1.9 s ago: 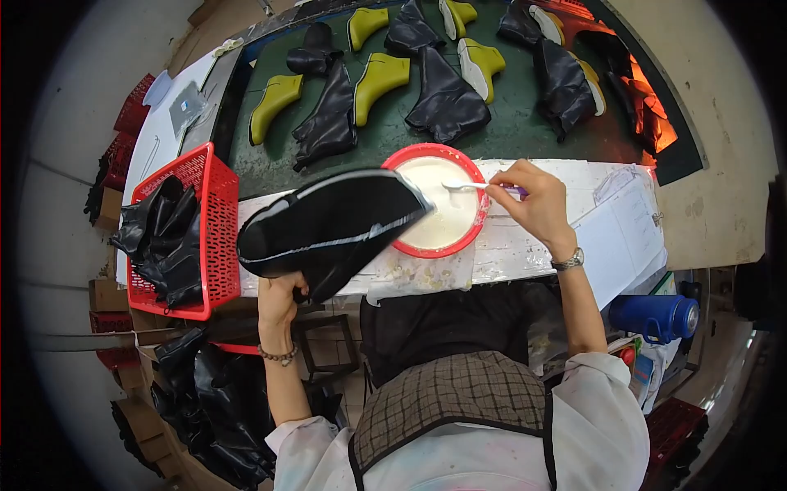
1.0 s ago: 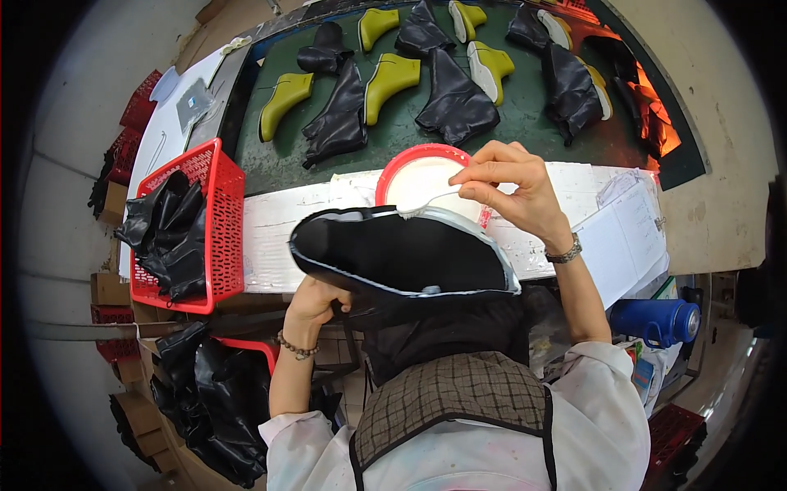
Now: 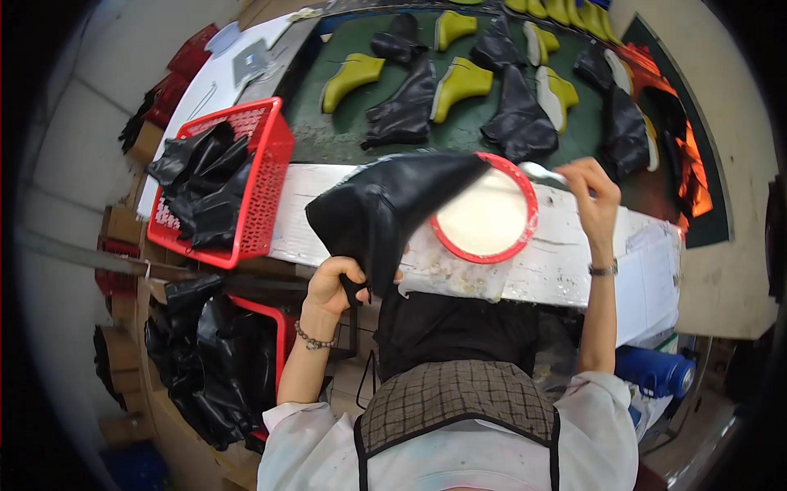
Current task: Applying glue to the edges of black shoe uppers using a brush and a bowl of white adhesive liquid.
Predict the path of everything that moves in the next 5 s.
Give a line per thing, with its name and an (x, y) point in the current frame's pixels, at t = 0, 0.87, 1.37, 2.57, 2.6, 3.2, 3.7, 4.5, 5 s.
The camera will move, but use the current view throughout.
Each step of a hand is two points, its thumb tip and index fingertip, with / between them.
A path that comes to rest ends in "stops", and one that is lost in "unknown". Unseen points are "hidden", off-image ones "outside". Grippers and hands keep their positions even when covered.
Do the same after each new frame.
white and purple glue brush: (553, 176) (533, 244) (548, 253) (532, 227) (536, 218) (530, 236) (538, 231) (495, 220) (412, 226)
black shoe upper: (384, 206) (313, 46) (345, 46) (352, 43) stops
black shoe upper: hidden hidden hidden (301, 109) (324, 136) (319, 233) (341, 240) (401, 263) (382, 164)
left hand: (356, 276)/(390, 242) (314, 71)/(312, 72) (350, 58)/(335, 64) (242, 155)/(238, 147) (268, 176)/(264, 170) (360, 222)/(345, 194) (354, 225)/(343, 212) (412, 212)/(409, 201) (360, 148)/(352, 135)
right hand: (565, 177)/(561, 176) (563, 224)/(559, 228) (576, 231)/(570, 244) (555, 215)/(548, 217) (552, 215)/(547, 215) (545, 246)/(549, 242) (548, 243)/(550, 239) (506, 228)/(508, 215) (420, 247)/(436, 209)

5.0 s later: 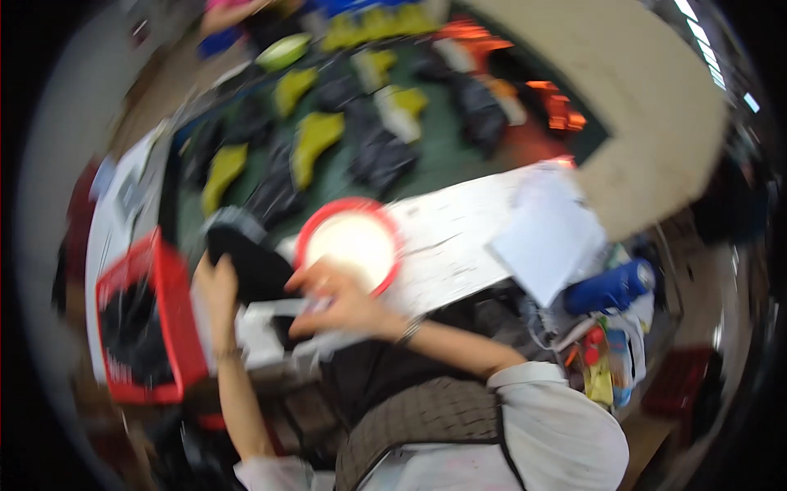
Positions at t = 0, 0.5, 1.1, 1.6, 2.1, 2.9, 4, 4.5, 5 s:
white and purple glue brush: (285, 307) (275, 298) (282, 286) (402, 251) (383, 205) (377, 263) (389, 249) (356, 250) (344, 258)
black shoe upper: (252, 260) (223, 223) (245, 230) (280, 267) (332, 279) (293, 248) (244, 290) (283, 317) (317, 322)
left hand: (227, 256)/(218, 247) (219, 244)/(229, 238) (276, 288)/(225, 262) (280, 319)/(243, 284) (320, 331)/(275, 294) (298, 302)/(241, 273) (252, 350)/(242, 337) (255, 380)/(253, 352) (282, 381)/(280, 358)
right hand: (300, 321)/(299, 283) (286, 295)/(291, 287) (299, 299)/(293, 278) (414, 251)/(416, 244) (403, 217)/(402, 204) (398, 261)/(393, 247) (401, 245)/(406, 240) (382, 249)/(378, 238) (368, 250)/(361, 240)

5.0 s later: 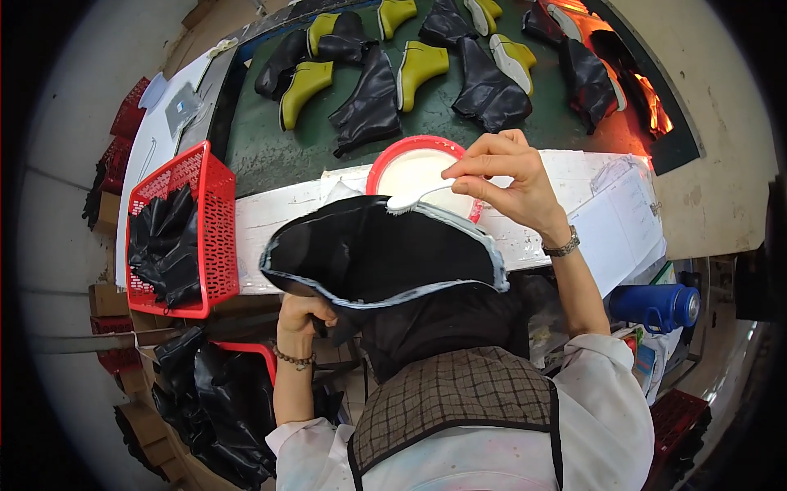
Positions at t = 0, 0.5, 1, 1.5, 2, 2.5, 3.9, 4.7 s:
white and purple glue brush: (430, 191) (378, 221) (465, 187) (494, 186) (486, 202) (494, 198) (475, 197) (442, 185)
black shoe upper: (375, 255) (441, 293) (330, 243) (259, 209) (252, 132) (273, 139) stops
black shoe upper: hidden hidden hidden hidden hidden hidden (299, 236) (361, 286)
left hand: (322, 311)/(326, 286) (371, 326)/(378, 320) (293, 302)/(308, 280) (278, 253)/(280, 235) (254, 164)/(244, 151) (208, 181)/(200, 167) (295, 225)/(265, 209) (347, 276)/(358, 243)
right hand: (459, 190)/(454, 177) (413, 204)/(405, 187) (479, 192)/(477, 177) (508, 179)/(504, 187) (498, 182)/(496, 197) (507, 179)/(500, 194) (495, 202)/(494, 191) (464, 190)/(463, 176)

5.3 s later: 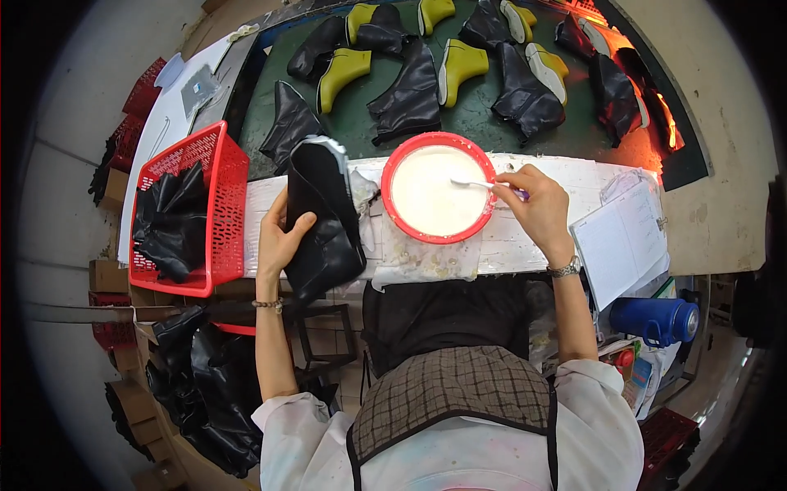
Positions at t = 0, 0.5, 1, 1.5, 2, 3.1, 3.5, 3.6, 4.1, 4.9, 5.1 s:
white and purple glue brush: (487, 185) (489, 185) (495, 181) (483, 136) (477, 169) (451, 221) (488, 185) (476, 185) (453, 196) (405, 207) (414, 201)
black shoe upper: (323, 221) (318, 216) (329, 196) (408, 216) (398, 171) (370, 136) (337, 225) (342, 235) (358, 267) (446, 284) (432, 283)
left hand: (322, 220)/(306, 187) (316, 269)/(297, 212) (320, 263)/(311, 218) (373, 287)/(372, 256) (384, 248)/(366, 207) (357, 200)/(346, 165) (296, 267)/(290, 253) (299, 273)/(291, 257) (302, 274)/(296, 246) (380, 301)/(396, 272) (366, 296)/(374, 271)
right hand: (497, 189)/(502, 183) (504, 194)/(509, 189) (509, 192)/(510, 182) (498, 152)/(501, 138) (494, 188)/(495, 173) (474, 227)/(475, 214) (502, 189)/(504, 183) (490, 189)/(490, 177) (474, 198)/(472, 186) (434, 200)/(431, 182) (441, 198)/(440, 179)

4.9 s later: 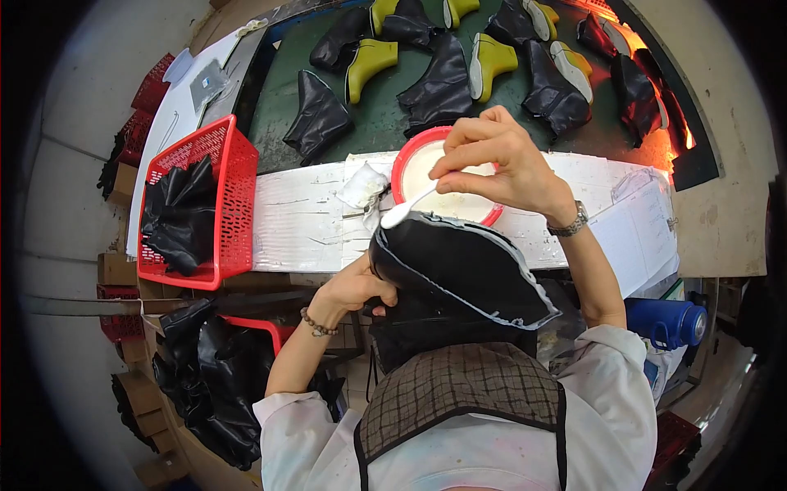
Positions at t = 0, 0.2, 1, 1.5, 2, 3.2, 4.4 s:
white and purple glue brush: (418, 200) (428, 194) (433, 211) (511, 191) (514, 210) (518, 189) (498, 193)
black shoe upper: (457, 280) (443, 278) (353, 169) (284, 156) (261, 73) (278, 76) (278, 76)
left hand: (391, 295)/(408, 267) (377, 290)/(385, 265) (325, 234)/(300, 204) (300, 210)/(297, 189) (274, 92)/(262, 92) (255, 98)/(264, 90) (369, 220)/(314, 174)
right hand: (448, 193)/(445, 176) (455, 192)/(454, 172) (466, 207)/(462, 196) (529, 178)/(528, 193) (538, 189)/(527, 206) (542, 176)/(529, 195) (516, 198)/(519, 189)

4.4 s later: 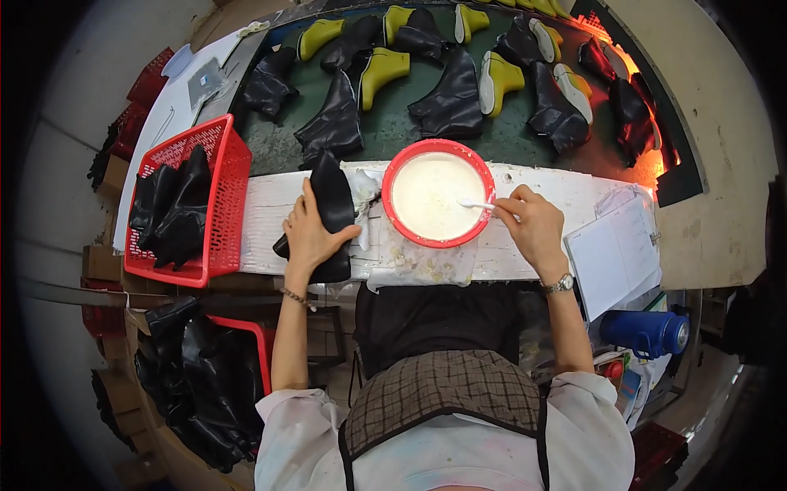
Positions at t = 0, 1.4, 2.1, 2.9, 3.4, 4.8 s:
white and purple glue brush: (481, 205) (462, 212) (477, 204) (492, 192) (459, 151) (462, 180)
black shoe upper: (325, 218) (364, 266) (328, 217) (336, 211) (379, 234) (383, 173)
left hand: (355, 228)/(304, 180) (351, 234)/(351, 241) (338, 225)/(304, 182) (310, 261)/(306, 226) (338, 288)/(331, 261) (372, 249)/(345, 217)
right hand: (498, 210)/(501, 202) (478, 216)/(477, 202) (492, 205)/(497, 199) (503, 199)/(504, 192) (477, 165)/(479, 151) (475, 199)/(478, 182)

